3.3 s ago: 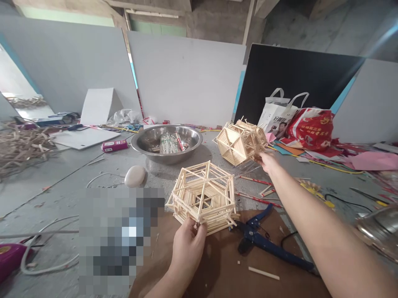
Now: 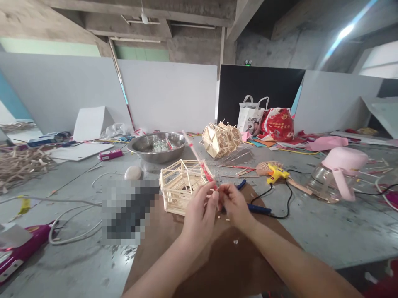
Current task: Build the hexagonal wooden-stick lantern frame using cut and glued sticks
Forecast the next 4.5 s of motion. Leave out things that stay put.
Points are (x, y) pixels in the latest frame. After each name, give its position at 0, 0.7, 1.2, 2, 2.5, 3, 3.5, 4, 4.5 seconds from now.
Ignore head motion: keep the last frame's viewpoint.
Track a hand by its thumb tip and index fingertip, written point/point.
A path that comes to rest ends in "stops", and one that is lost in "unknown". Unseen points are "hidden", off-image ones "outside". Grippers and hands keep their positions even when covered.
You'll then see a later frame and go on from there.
long wooden chopstick: (198, 157) (241, 189) (238, 185) (239, 173) (236, 182) (236, 183) (235, 184) (235, 185) (244, 194)
short wooden stick: (235, 220) (235, 220) (235, 220) (235, 220) (240, 225) (232, 222) (222, 219) (238, 244) (219, 220)
clear and red chopstick wrapper: (200, 161) (233, 197) (224, 203) (258, 275) (252, 279) (252, 279) (252, 279) hidden hidden
left hand: (215, 196)/(217, 189) (224, 208)/(227, 206) (226, 207)/(224, 219) (256, 266)/(264, 273) (231, 232)/(234, 229) (232, 241)/(234, 230) (216, 227)/(229, 216) (228, 256)/(246, 251) (205, 199)/(213, 182)
right hand: (220, 193)/(221, 195) (246, 178)/(232, 185) (228, 190)/(221, 199) (258, 166)/(256, 170) (257, 169)/(254, 174) (255, 169)/(252, 174) (252, 169)/(249, 174) (251, 170)/(249, 175) (250, 171)/(249, 179)

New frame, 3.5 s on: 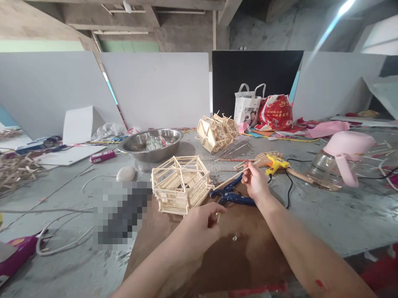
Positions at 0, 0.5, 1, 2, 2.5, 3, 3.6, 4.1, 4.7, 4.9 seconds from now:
long wooden chopstick: (231, 180) (231, 180) (243, 189) (242, 191) (240, 194) (237, 196) stops
short wooden stick: (218, 218) (232, 244) (208, 217) (179, 184) (179, 186) (179, 178) (174, 167) (172, 165) (170, 162) (169, 157)
left hand: (211, 227)/(225, 214) (225, 258)/(244, 251) (197, 199)/(206, 179) (183, 181)/(184, 184) (181, 183)/(182, 185) (179, 180)/(182, 183) (180, 190)/(186, 185) (183, 190)/(190, 185) (176, 184)/(181, 178) (172, 183)/(178, 176)
right hand: (249, 162)/(246, 167) (248, 163)/(246, 168) (247, 164)/(246, 173) (243, 167)/(242, 175) (240, 168)/(240, 176) (237, 171)/(236, 180) (233, 174)/(234, 186) stops

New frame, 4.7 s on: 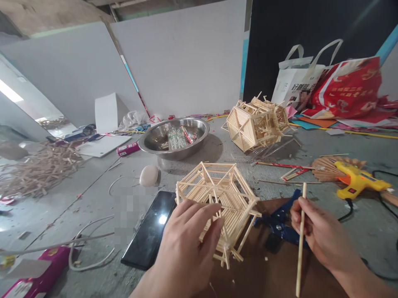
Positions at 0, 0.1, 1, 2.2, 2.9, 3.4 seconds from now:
long wooden chopstick: (301, 240) (303, 240) (306, 234) (303, 235) (262, 203) (265, 221)
short wooden stick: (218, 215) (223, 225) (248, 275) (251, 235) (243, 225) (247, 226)
left hand: (217, 223)/(224, 214) (213, 233)/(227, 226) (244, 276)/(249, 285) (254, 236)/(250, 238) (243, 228)/(238, 230) (250, 235)/(249, 234)
right hand: (299, 199)/(296, 214) (301, 200)/(298, 215) (283, 235)/(265, 217) (262, 234)/(261, 224) (261, 229)/(250, 213) (265, 220)/(270, 227)

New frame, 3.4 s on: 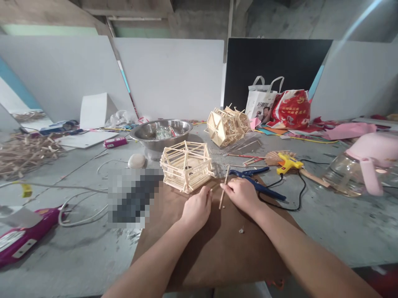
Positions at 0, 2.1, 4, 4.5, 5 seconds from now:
long wooden chopstick: (224, 187) hidden (230, 169) (229, 173) (242, 195)
short wooden stick: (211, 190) (214, 196) hidden hidden (236, 181)
blue ratchet cutter: (251, 180) hidden (271, 159) (263, 159) (249, 165)
left hand: (212, 193)/(212, 196) (221, 205)/(218, 189) (236, 172)/(230, 170) (234, 175)/(230, 173) (238, 182)/(235, 183)

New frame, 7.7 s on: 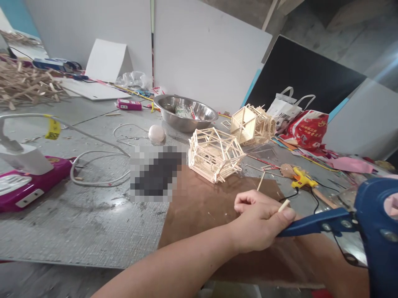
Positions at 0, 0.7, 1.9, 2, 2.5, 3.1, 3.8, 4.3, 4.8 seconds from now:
short wooden stick: (284, 206) (281, 203) (279, 201) (277, 201) (278, 201) (278, 200) (279, 201) (265, 182) (272, 189)
blue ratchet cutter: (367, 223) (360, 219) (356, 212) (355, 210) (355, 210) (355, 211) (352, 207) (328, 174) (333, 189)
left hand: (292, 210)/(290, 240) (291, 207)/(301, 230) (289, 206)/(291, 231) (288, 206)/(290, 230) (292, 203)/(286, 233) (288, 204)/(288, 231) (291, 203)/(288, 233) (274, 184)/(278, 212) (284, 193)/(283, 222)
right hand: (238, 206)/(244, 210) (221, 182)/(215, 179) (234, 182)/(237, 184) (232, 180)/(234, 181) (261, 180)/(259, 182) (225, 185)/(227, 187) (246, 160)/(248, 170) (193, 136)/(204, 144) (218, 143)/(218, 154)

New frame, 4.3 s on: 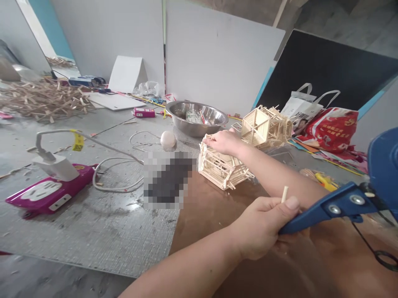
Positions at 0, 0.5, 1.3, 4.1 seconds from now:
long wooden chopstick: (282, 188) (282, 188) (282, 188) (309, 199)
short wooden stick: (284, 195) (293, 204) (308, 221) (268, 195)
blue ratchet cutter: (370, 192) (378, 211) (385, 253) (317, 198)
left hand: (296, 199)/(302, 231) (309, 210)/(308, 244) (330, 230)/(326, 271) (277, 196)/(269, 214)
right hand: (203, 141)/(215, 149) (230, 151)/(229, 161) (193, 208)/(199, 184) (305, 179)/(300, 182)

